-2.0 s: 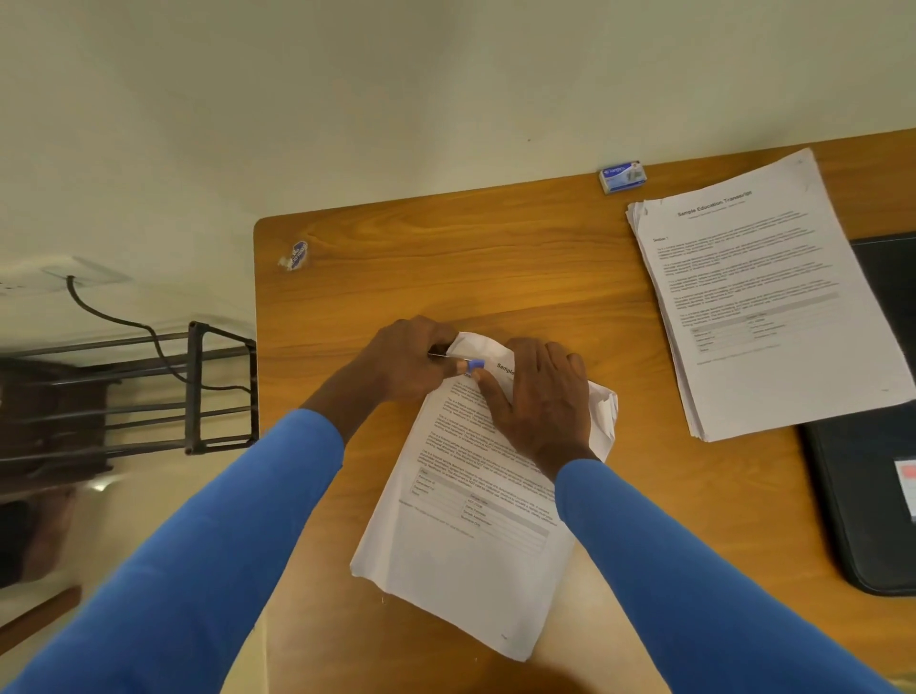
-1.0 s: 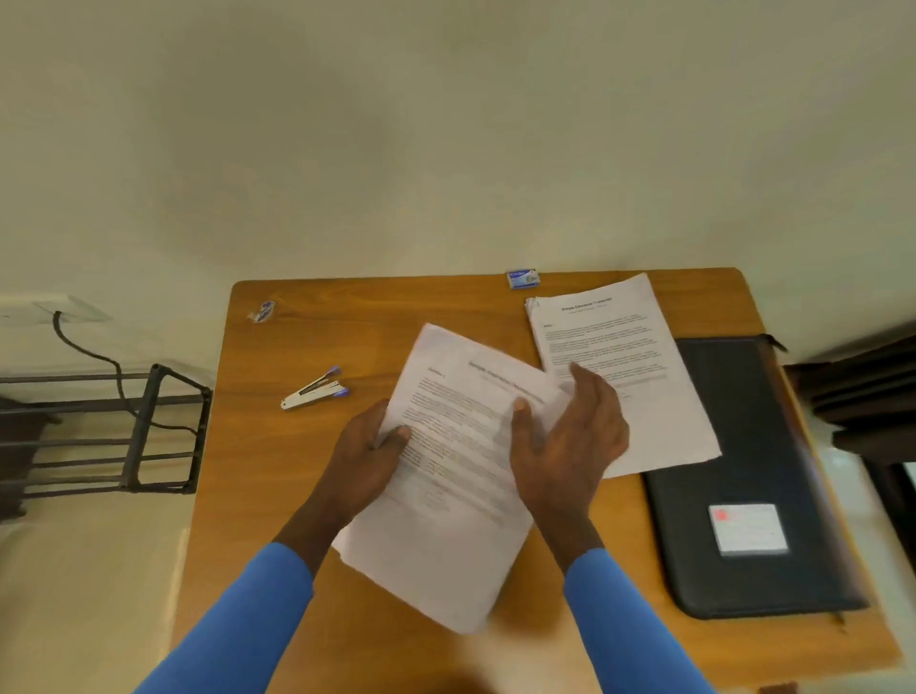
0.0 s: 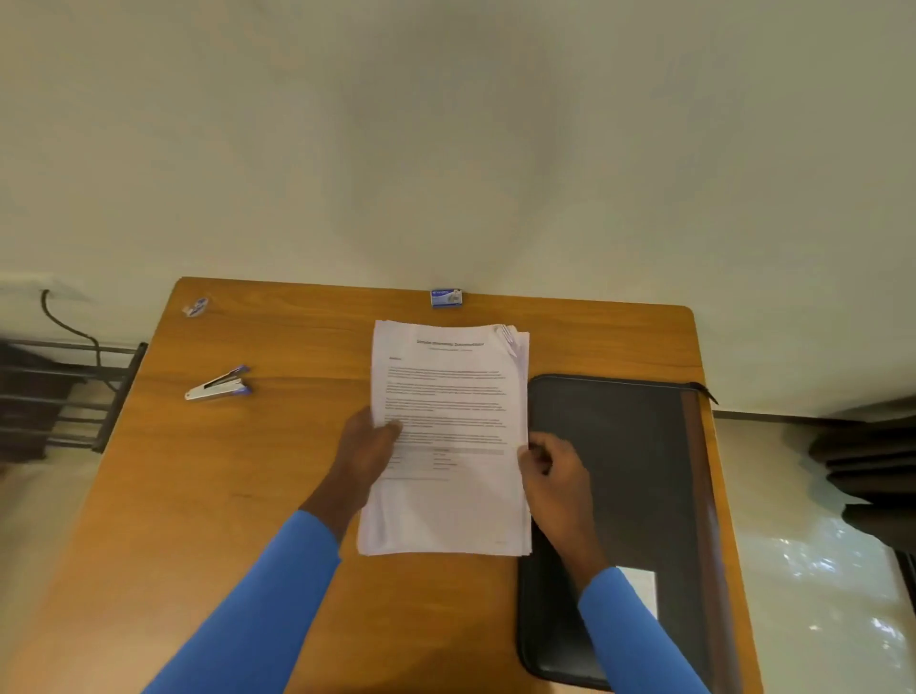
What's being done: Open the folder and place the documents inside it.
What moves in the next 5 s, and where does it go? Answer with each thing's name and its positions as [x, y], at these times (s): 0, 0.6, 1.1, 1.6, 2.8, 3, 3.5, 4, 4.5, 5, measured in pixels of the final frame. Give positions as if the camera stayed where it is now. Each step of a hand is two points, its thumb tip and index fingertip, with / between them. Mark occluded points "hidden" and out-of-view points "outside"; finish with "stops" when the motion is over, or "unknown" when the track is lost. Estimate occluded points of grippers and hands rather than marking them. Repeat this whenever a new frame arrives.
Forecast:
stapled printed document with crumpled corner: [447, 436] [338, 480] [279, 487] stops
black zip folder with brown spine: [623, 522] [602, 523] [462, 566] [463, 563] [546, 537] [580, 566] [500, 544] [504, 547] [483, 483] [541, 447]
left hand: [389, 427]/[398, 410] [298, 469]/[264, 435] [380, 509]/[387, 474] [471, 465]/[480, 402] [484, 477]/[495, 438] [505, 494]/[510, 452] [611, 515]/[616, 455] [609, 520]/[612, 458] [585, 489]/[597, 439] [483, 446]/[474, 384]
right hand: [527, 451]/[529, 440] [604, 497]/[688, 502] [484, 521]/[563, 505] [496, 508]/[571, 508] [714, 529]/[713, 529] [748, 513]/[786, 500] [733, 481]/[713, 465] [723, 493]/[710, 478] [673, 526]/[669, 518] [780, 456]/[750, 452]

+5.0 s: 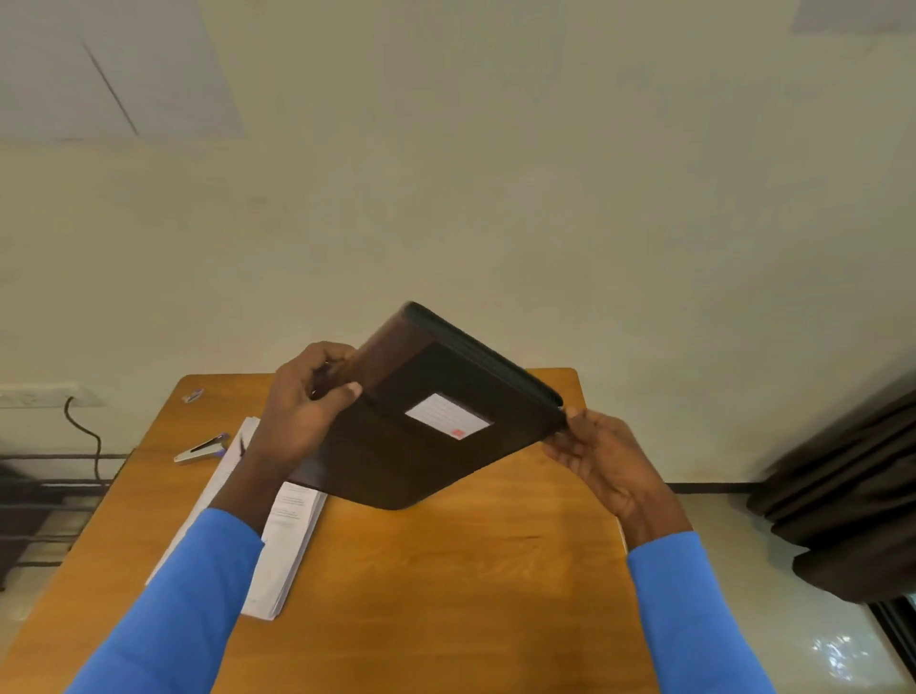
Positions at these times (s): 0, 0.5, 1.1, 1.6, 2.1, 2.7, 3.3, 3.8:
black zip folder with brown spine: [415, 418] [386, 422] [400, 403] [446, 386] [443, 423] [519, 514] [490, 506] [444, 518]
left hand: [355, 383]/[357, 361] [442, 379]/[429, 345] [388, 336]/[371, 328] [372, 306]/[363, 307] [416, 318]/[401, 324] [467, 549]/[438, 516] [403, 463]/[436, 472] [323, 540]/[301, 497]
right hand: [564, 409]/[551, 412] [494, 354]/[486, 358] [517, 494]/[513, 503] [488, 521]/[486, 537] [567, 463]/[545, 453] [588, 524]/[588, 516] [484, 462]/[467, 458] [366, 576]/[393, 519]

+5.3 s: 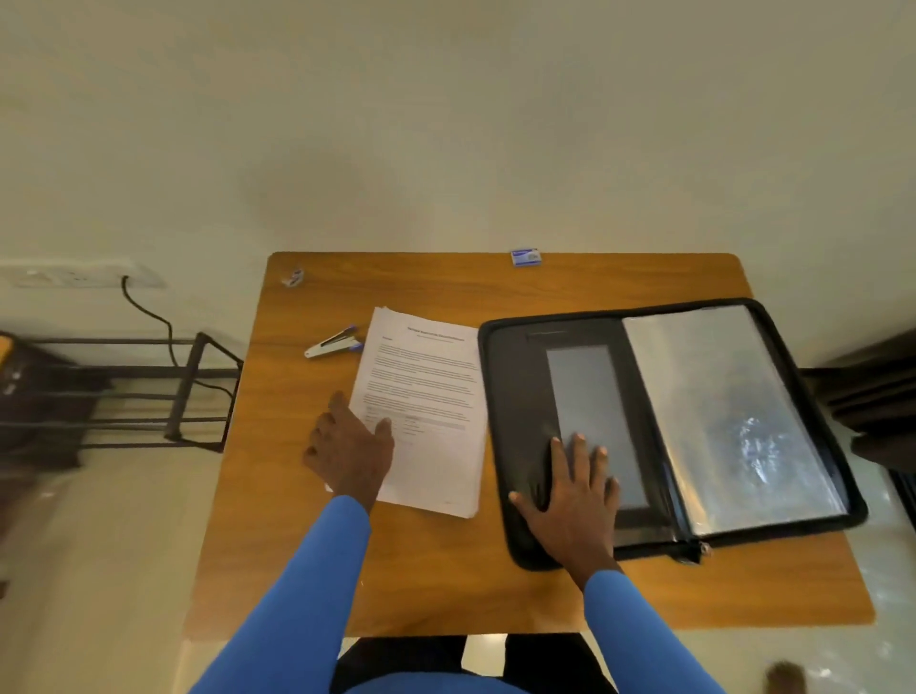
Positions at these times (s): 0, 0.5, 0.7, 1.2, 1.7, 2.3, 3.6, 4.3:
stapled printed document with crumpled corner: [418, 409] [424, 372] [413, 370] [395, 342] [453, 407] [524, 439] [536, 429] [536, 429]
black zip folder with brown spine: [651, 429] [654, 427] [654, 427] [654, 427] [657, 426] [662, 428] [669, 423] [661, 424]
left hand: [387, 422]/[338, 399] [404, 435]/[402, 411] [393, 425]/[384, 396] [367, 382]/[358, 351] [422, 435]/[407, 409] [490, 464]/[482, 436] [576, 354]/[586, 369] [576, 358]/[583, 373]
right hand: [516, 488]/[560, 438] [531, 484]/[562, 441] [532, 484]/[563, 442] [541, 476]/[567, 439] [576, 459]/[579, 442] [593, 456]/[598, 454] [619, 443]/[636, 392] [627, 433]/[639, 391]

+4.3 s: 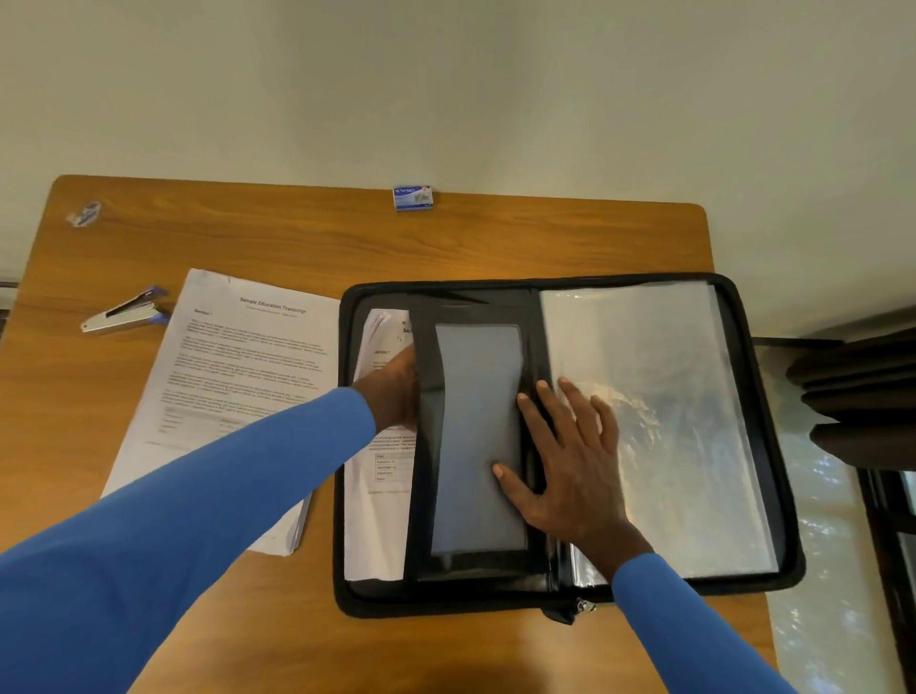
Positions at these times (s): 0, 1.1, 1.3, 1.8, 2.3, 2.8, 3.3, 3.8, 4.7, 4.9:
stack of printed transcript papers: [236, 393] [236, 393] [236, 393] [236, 393] [224, 417] [241, 358] [379, 441] [385, 450] [376, 444] [355, 422]
black zip folder with brown spine: [558, 441] [552, 440] [560, 443] [561, 443] [561, 443] [561, 444] [549, 454] [552, 454] [555, 455] [486, 474]
left hand: [456, 348]/[460, 371] [360, 356]/[350, 343] [383, 363]/[374, 334] [198, 394]/[137, 387] [162, 395]/[170, 380] [204, 392]/[199, 357] [343, 469]/[347, 429] [384, 418]/[345, 367] [350, 394]/[346, 394] [333, 314]/[317, 314]
right hand: [505, 455]/[533, 397] [414, 400]/[450, 372] [403, 405]/[437, 377] [404, 436]/[439, 379] [413, 442]/[474, 401] [445, 441]/[456, 421] [448, 436]/[459, 432] [476, 442]/[488, 423] [511, 453]/[527, 407] [513, 433]/[518, 408]

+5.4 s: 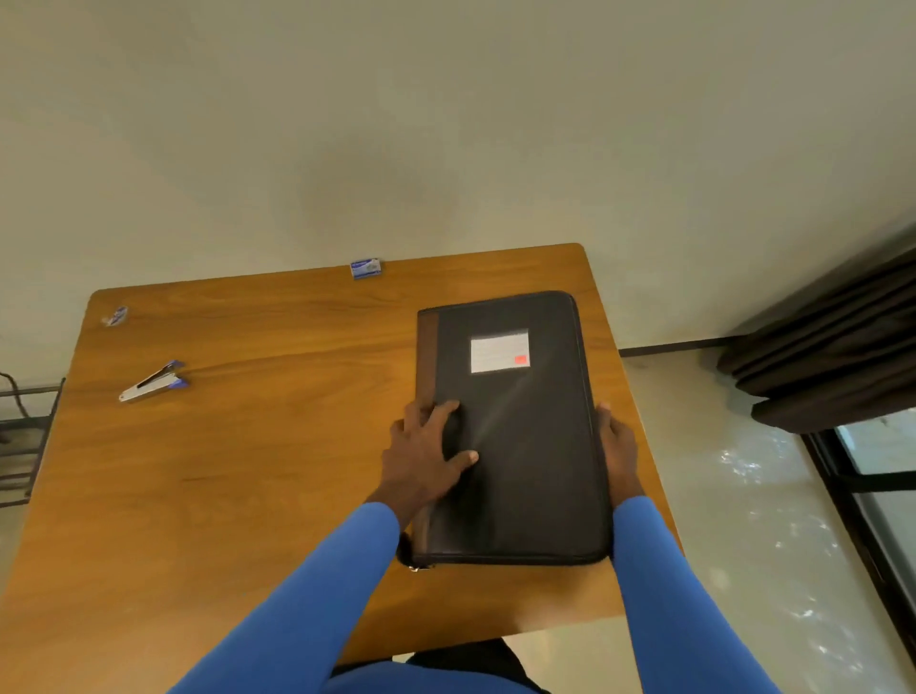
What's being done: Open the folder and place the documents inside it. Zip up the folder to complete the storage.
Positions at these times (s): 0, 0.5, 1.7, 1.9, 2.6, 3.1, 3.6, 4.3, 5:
black zip folder with brown spine: [508, 426] [481, 430] [468, 433] [471, 427] [472, 422] [471, 425] [474, 419] [477, 421] [469, 414]
left hand: [475, 455]/[455, 403] [421, 472]/[389, 455] [416, 577]/[396, 595] [397, 591]/[393, 594] [412, 591]/[415, 587] [437, 566]/[441, 566] [505, 570]/[506, 573] [509, 556]/[487, 524] [506, 506]/[484, 434]
right hand: [607, 406]/[577, 429] [539, 441]/[561, 410] [369, 559]/[391, 548] [371, 554]/[394, 547] [370, 548]/[385, 550] [441, 513]/[407, 469] [455, 504]/[425, 456] [550, 539]/[559, 510] [568, 434]/[577, 438]

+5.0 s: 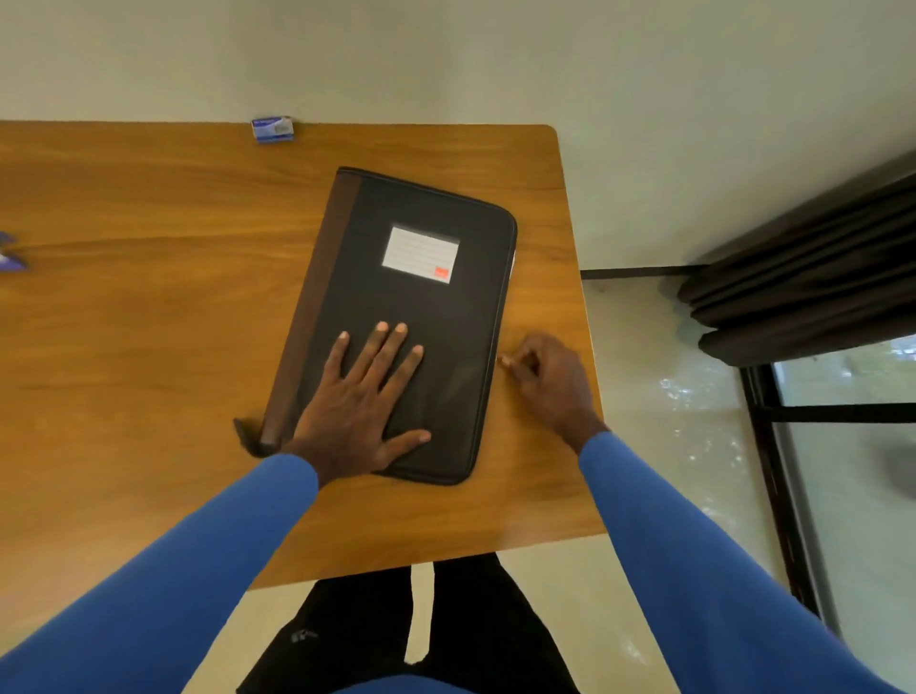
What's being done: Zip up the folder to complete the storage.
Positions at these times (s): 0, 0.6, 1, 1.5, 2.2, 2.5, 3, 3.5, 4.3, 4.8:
black zip folder with brown spine: [396, 326] [395, 316] [402, 322] [390, 363] [394, 392] [393, 392] [410, 384] [497, 355] [457, 380] [445, 373]
left hand: [429, 431]/[411, 350] [415, 372]/[413, 294] [498, 213]/[472, 172] [492, 259]/[463, 214] [498, 292]/[492, 274] [497, 300]/[484, 277] [501, 251]/[492, 231] [534, 133]/[511, 147] [344, 133]/[336, 163] [341, 129]/[325, 149]
right hand: [509, 355]/[518, 360] [514, 268]/[522, 269] [511, 281]/[510, 269] [494, 304]/[495, 300] [503, 328]/[507, 306] [502, 302]/[511, 288] [479, 299]/[485, 315] [519, 225]/[536, 239] [384, 257]/[379, 183] [343, 230]/[364, 157]

